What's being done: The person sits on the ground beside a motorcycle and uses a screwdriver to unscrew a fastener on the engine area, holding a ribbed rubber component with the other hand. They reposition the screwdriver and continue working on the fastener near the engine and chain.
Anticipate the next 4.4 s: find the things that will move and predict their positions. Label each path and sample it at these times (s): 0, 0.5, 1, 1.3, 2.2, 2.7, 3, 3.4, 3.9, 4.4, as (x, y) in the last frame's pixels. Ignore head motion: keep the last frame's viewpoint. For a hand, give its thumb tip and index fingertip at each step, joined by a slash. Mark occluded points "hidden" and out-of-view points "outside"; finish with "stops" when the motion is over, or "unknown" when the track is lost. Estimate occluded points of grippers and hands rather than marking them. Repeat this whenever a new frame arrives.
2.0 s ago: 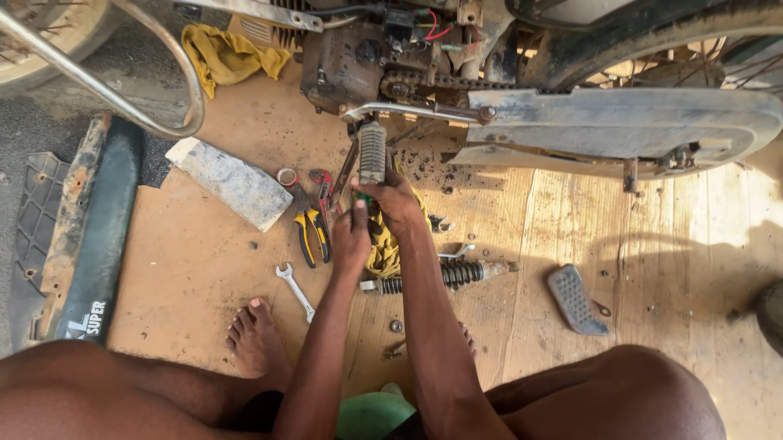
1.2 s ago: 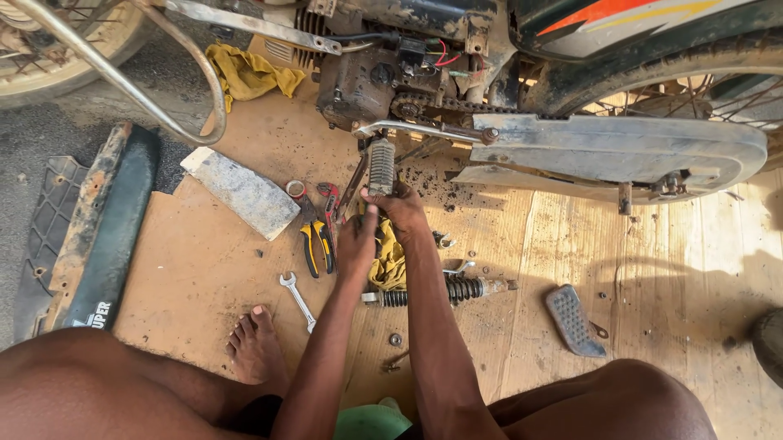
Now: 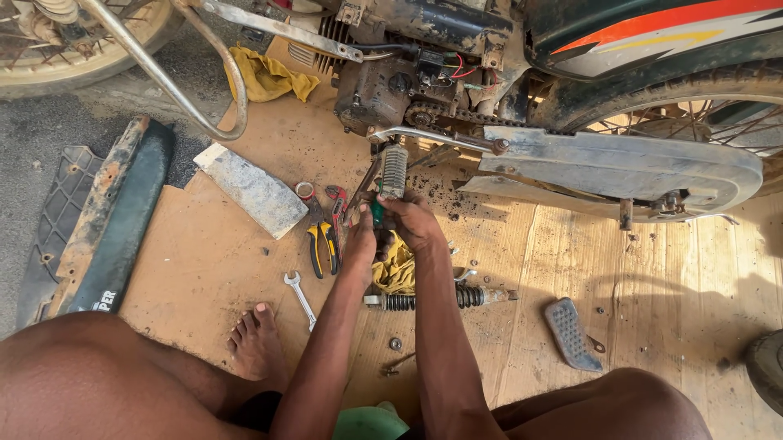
green-handled screwdriver: (377, 205) (377, 195) (376, 194) (377, 191) (381, 193) (379, 187) (373, 191) stops
left hand: (365, 206)/(387, 229) (365, 206)/(385, 224) (360, 204)/(375, 222) (368, 209)/(366, 218) (374, 214)/(368, 223) (364, 207)/(362, 216) (358, 204)/(372, 218) (365, 203)/(381, 223) stops

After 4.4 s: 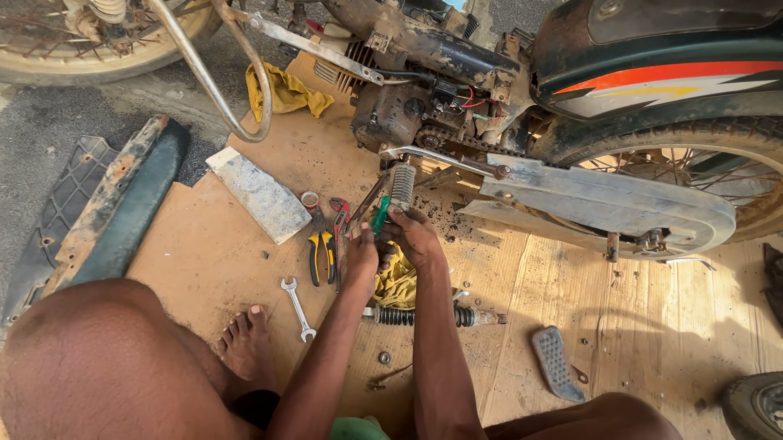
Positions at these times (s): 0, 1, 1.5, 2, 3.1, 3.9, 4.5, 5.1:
green-handled screwdriver: (384, 204) (385, 204) (391, 222) (390, 213) (389, 206) (388, 209) (392, 227) (390, 212)
left hand: (372, 225)/(388, 239) (367, 218)/(385, 247) (388, 231)/(382, 252) (387, 230)/(380, 250) (377, 220)/(388, 243) (371, 220)/(382, 226) (402, 227)/(398, 234) (394, 219)/(387, 225)

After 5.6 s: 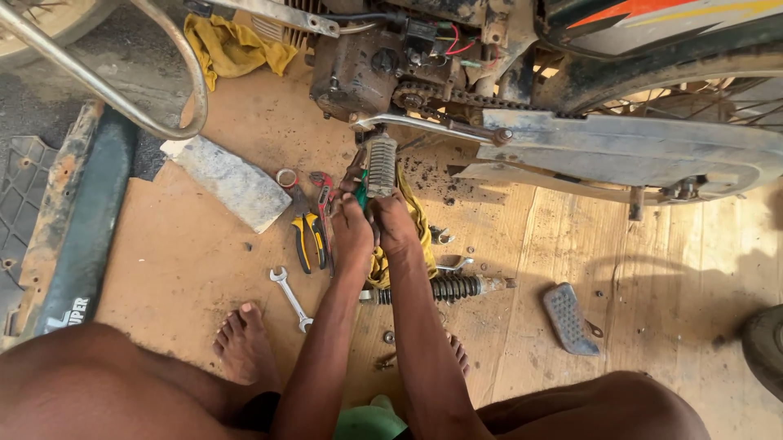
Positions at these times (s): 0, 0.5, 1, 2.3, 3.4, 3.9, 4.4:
green-handled screwdriver: (362, 189) (378, 194) (378, 194) (340, 170) (319, 160) (317, 160) (309, 161)
left hand: (355, 194)/(373, 213) (386, 202)/(368, 202) (370, 183)/(384, 193) (334, 208)/(352, 202) (310, 199)/(332, 199) (311, 198)/(330, 196) (304, 196)/(315, 209)
right hand: (378, 194)/(373, 188) (387, 182)/(380, 175) (391, 173)/(378, 168) (344, 158)/(332, 162) (325, 153)/(314, 156) (321, 156)/(309, 157) (307, 167)/(319, 159)

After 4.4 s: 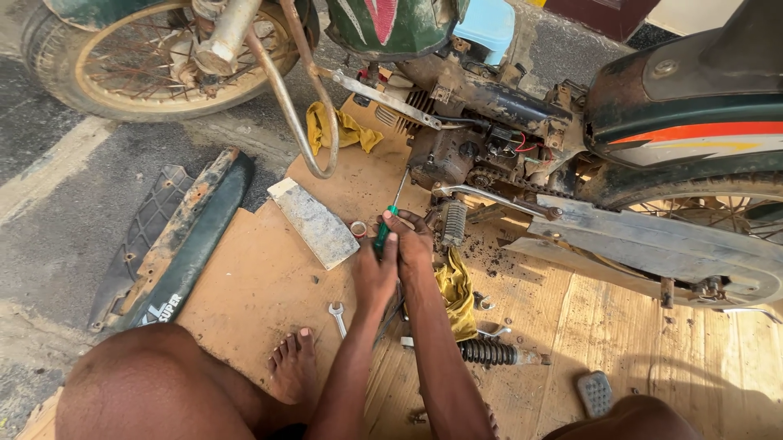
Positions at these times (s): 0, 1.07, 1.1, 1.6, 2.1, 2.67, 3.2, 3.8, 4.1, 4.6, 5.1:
left hand: (384, 236)/(386, 251) (369, 232)/(376, 249) (373, 234)/(376, 248) (367, 233)/(381, 257) (363, 231)/(384, 255) (367, 231)/(386, 256) (364, 230)/(388, 253) (362, 234)/(372, 255) (388, 239)/(379, 246) (378, 235)/(386, 250) (391, 238)/(379, 241)
right hand: (390, 215)/(397, 212) (385, 222)/(387, 218) (384, 222)/(390, 218) (385, 227)/(386, 218) (387, 222)/(390, 215) (383, 227)/(384, 212) (384, 226)/(388, 213) (380, 229)/(380, 216) (388, 223)/(399, 219) (390, 221)/(402, 216) (393, 215)/(396, 214)

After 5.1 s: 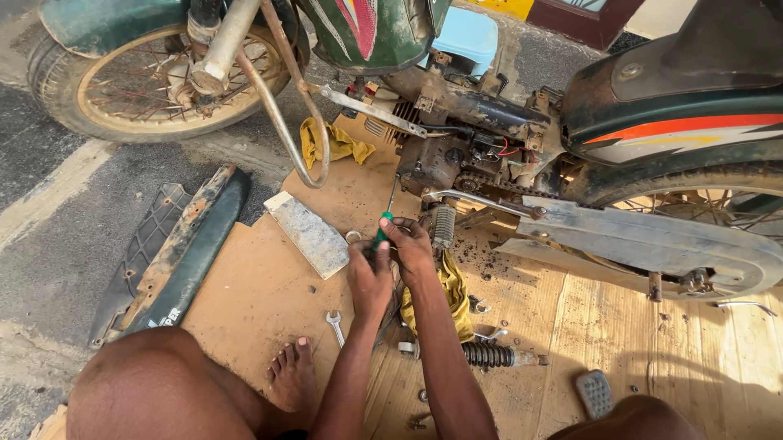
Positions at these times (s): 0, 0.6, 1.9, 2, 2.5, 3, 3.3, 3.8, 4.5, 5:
left hand: (385, 243)/(374, 246) (384, 245)/(377, 253) (377, 244)/(389, 271) (366, 241)/(386, 273) (385, 247)/(373, 249) (378, 246)/(379, 252) (385, 249)/(377, 250) (380, 248)/(378, 259) (368, 241)/(384, 267) (372, 239)/(388, 262)

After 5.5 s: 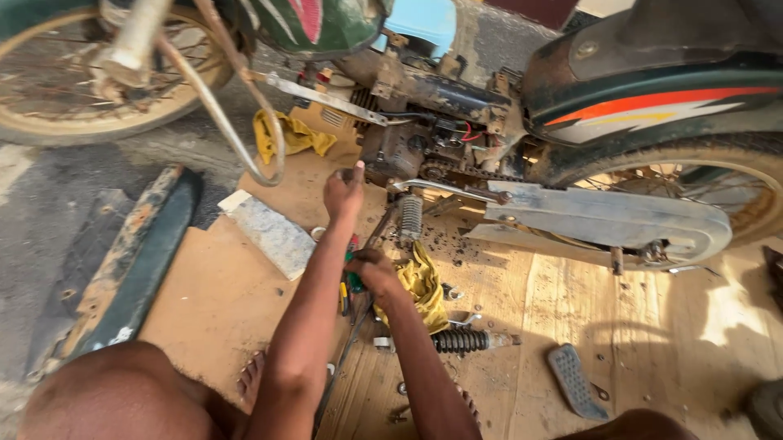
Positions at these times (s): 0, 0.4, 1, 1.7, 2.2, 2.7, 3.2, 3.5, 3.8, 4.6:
green-handled screwdriver: (352, 260) (371, 275) (455, 292) (520, 335) (515, 317) (510, 317) (514, 317) (515, 317) (510, 316) (503, 312)
long thin metal bolt: hidden (358, 169) (367, 188) (347, 206) (359, 187) (376, 189) (380, 181) (381, 178) (381, 176) (348, 275)
left hand: (360, 163)/(353, 180) (352, 162)/(357, 175) (362, 203)/(370, 212) (366, 208)/(370, 216) (363, 196)/(364, 194) (378, 163)/(365, 166) (382, 172)/(363, 161) (384, 171)/(366, 159) (387, 169)/(371, 160) (353, 273)/(330, 267)
right hand: (347, 265)/(348, 258) (366, 281)/(367, 270) (463, 305)/(461, 295) (534, 350)/(527, 330) (529, 334)/(524, 308) (527, 332)/(520, 308) (529, 331)/(523, 308) (529, 334)/(522, 309) (524, 333)/(517, 307) (512, 325)/(511, 304)

